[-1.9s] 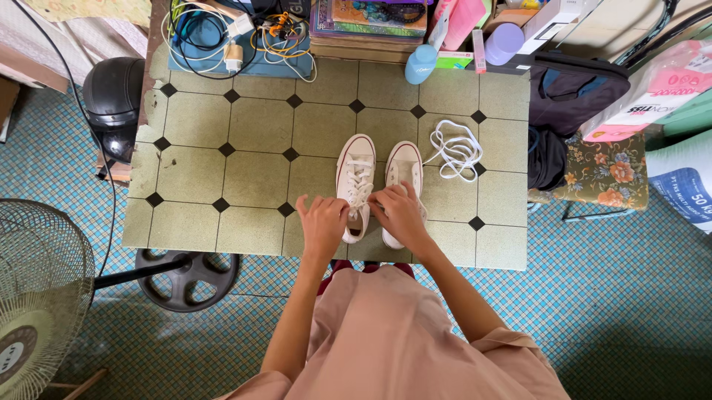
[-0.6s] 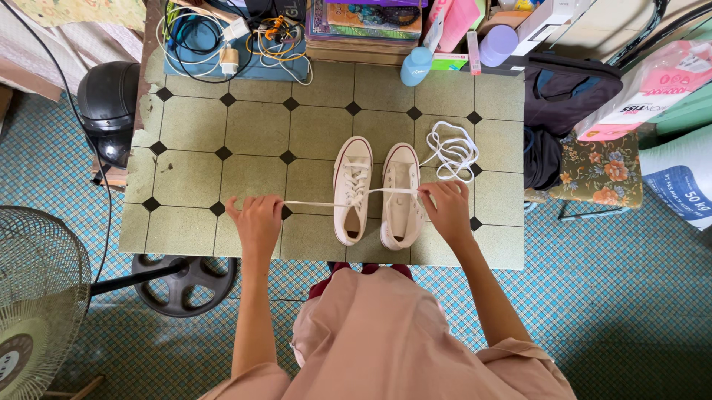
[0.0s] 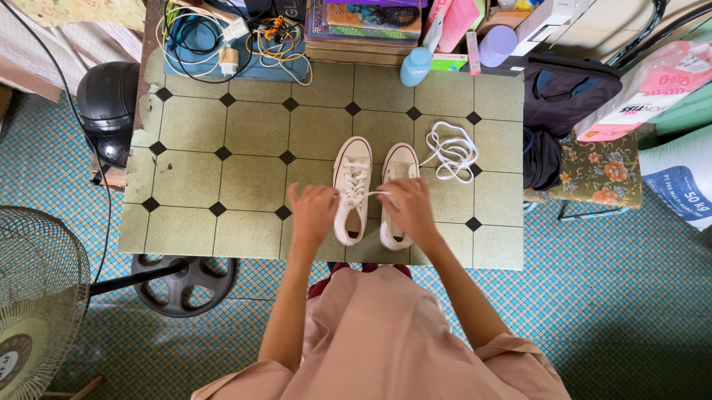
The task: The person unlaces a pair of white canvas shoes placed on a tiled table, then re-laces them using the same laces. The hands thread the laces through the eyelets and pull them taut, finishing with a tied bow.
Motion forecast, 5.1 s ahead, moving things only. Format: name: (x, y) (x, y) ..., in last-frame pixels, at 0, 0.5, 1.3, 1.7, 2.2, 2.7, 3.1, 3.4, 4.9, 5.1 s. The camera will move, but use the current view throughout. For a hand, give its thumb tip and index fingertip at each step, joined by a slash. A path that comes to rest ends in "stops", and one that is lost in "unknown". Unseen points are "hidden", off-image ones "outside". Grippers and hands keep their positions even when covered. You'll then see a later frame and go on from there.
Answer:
left hand: (337, 196)/(337, 195) (349, 204)/(351, 202) (340, 204)/(336, 204) (329, 197)/(326, 198) (295, 194)/(297, 197) (300, 198)/(298, 202) (352, 206)/(350, 197) (353, 206)/(357, 195) (347, 198)/(342, 184) (363, 207)/(362, 199)
right hand: (380, 197)/(380, 190) (356, 210)/(357, 205) (372, 211)/(376, 207) (381, 204)/(386, 201) (413, 197)/(420, 194) (409, 196)/(418, 184) (361, 212)/(365, 198) (359, 211)/(362, 202) (373, 209)/(377, 205) (373, 209)/(377, 205)

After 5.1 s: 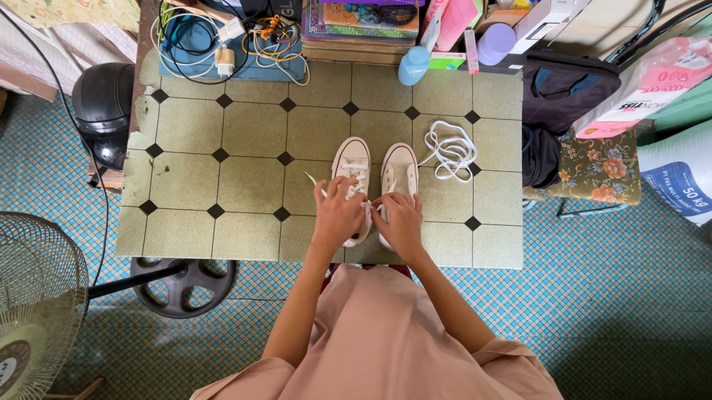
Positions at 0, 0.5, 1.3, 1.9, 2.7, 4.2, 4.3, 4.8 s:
left hand: (362, 209)/(361, 201) (358, 204)/(355, 201) (333, 194)/(332, 187) (355, 206)/(353, 203) (341, 199)/(334, 200) (343, 207)/(342, 208) stops
right hand: (372, 210)/(376, 207) (373, 209)/(375, 207) (373, 209)/(376, 207) (374, 209)/(376, 207) (365, 210)/(363, 204) (388, 199)/(392, 195) (377, 199)/(381, 187) (352, 210)/(357, 205)

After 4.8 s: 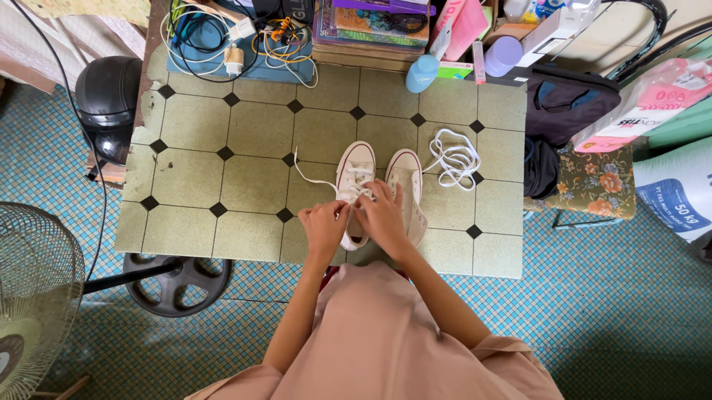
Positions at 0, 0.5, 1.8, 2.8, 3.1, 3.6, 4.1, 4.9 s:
white shoelace: (359, 189) (361, 194) (357, 188) (358, 190) (359, 193) (358, 186) (358, 190) (371, 200)
right hand: (356, 210)/(361, 205) (401, 188)/(406, 187) (354, 209)/(357, 202) (372, 196)/(375, 195) (386, 198)/(389, 198) (358, 214)/(361, 205) (366, 202)/(369, 198) (420, 193)/(423, 193)

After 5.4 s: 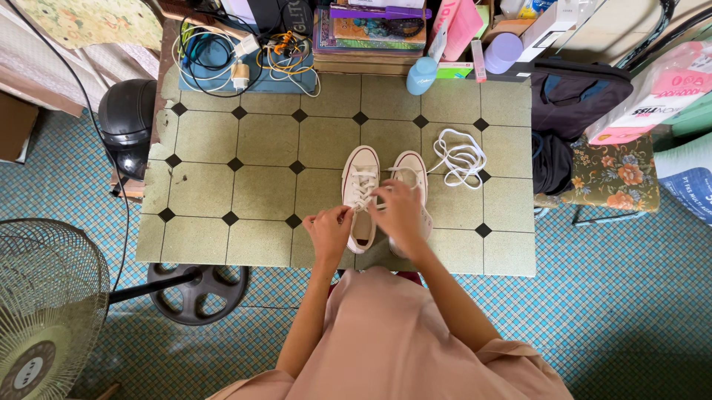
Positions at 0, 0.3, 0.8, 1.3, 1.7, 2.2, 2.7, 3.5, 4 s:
white shoelace: (363, 194) (361, 191) (372, 199) (383, 202) (374, 202) (366, 196) stops
left hand: (352, 211)/(348, 212) (351, 210)/(349, 211) (350, 210)/(348, 211) (350, 210)/(348, 211) (351, 210)/(348, 211) (364, 213)/(363, 207) (367, 212)/(366, 205) (351, 192)/(350, 191) (340, 196)/(336, 192)
right hand: (371, 207)/(375, 198) (361, 212)/(363, 205) (390, 192)/(393, 191) (441, 191)/(443, 189) (400, 197)/(408, 189) (375, 214)/(381, 218) (379, 215)/(383, 215) stops

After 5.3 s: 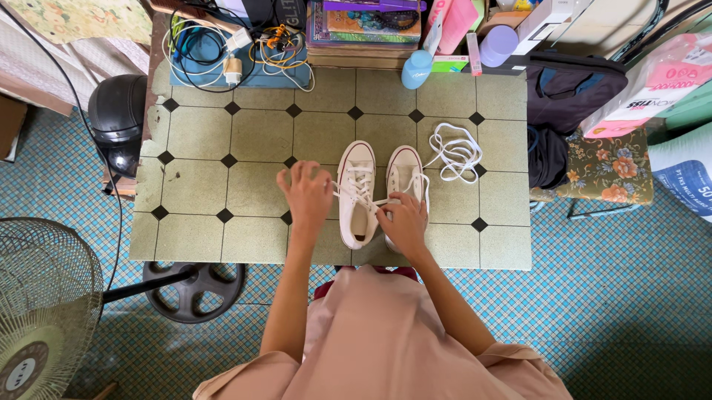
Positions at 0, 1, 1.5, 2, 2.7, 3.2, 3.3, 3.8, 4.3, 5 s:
left hand: (328, 182)/(327, 181) (363, 206)/(362, 201) (344, 190)/(342, 188) (299, 176)/(296, 177) (358, 195)/(355, 189) (363, 203)/(361, 197) (363, 203)/(362, 198) (339, 187)/(336, 185) (354, 192)/(354, 189) (355, 189)/(355, 189)

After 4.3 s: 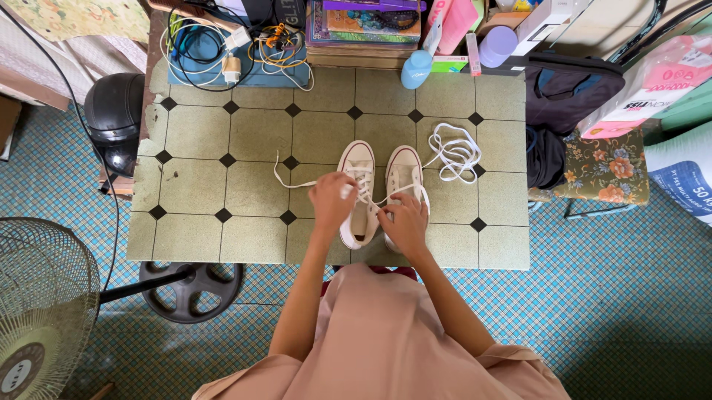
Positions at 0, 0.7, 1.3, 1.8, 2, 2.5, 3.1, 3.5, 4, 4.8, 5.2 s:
white shoelace: (360, 191) (362, 187) (354, 192) (360, 187) (358, 184) (360, 189) (336, 188) (333, 187) (326, 183) (331, 188) (345, 194)
left hand: (354, 192)/(355, 189) (356, 189)/(356, 189) (315, 185)/(313, 184) (360, 203)/(360, 194) (362, 201)/(362, 196) (351, 189)/(349, 188) (306, 165)/(304, 165) (307, 170)/(303, 163) (358, 204)/(350, 195) (343, 206)/(340, 207) (342, 207)/(339, 209)
right hand: (381, 214)/(383, 214) (381, 213)/(383, 213) (381, 213)/(382, 213) (380, 214)/(383, 213) (381, 214)/(382, 213) (381, 215)/(383, 215) (383, 214)/(384, 215) (383, 215)/(385, 215) (376, 213)/(379, 203) (355, 206)/(356, 201) (377, 185)/(379, 184)

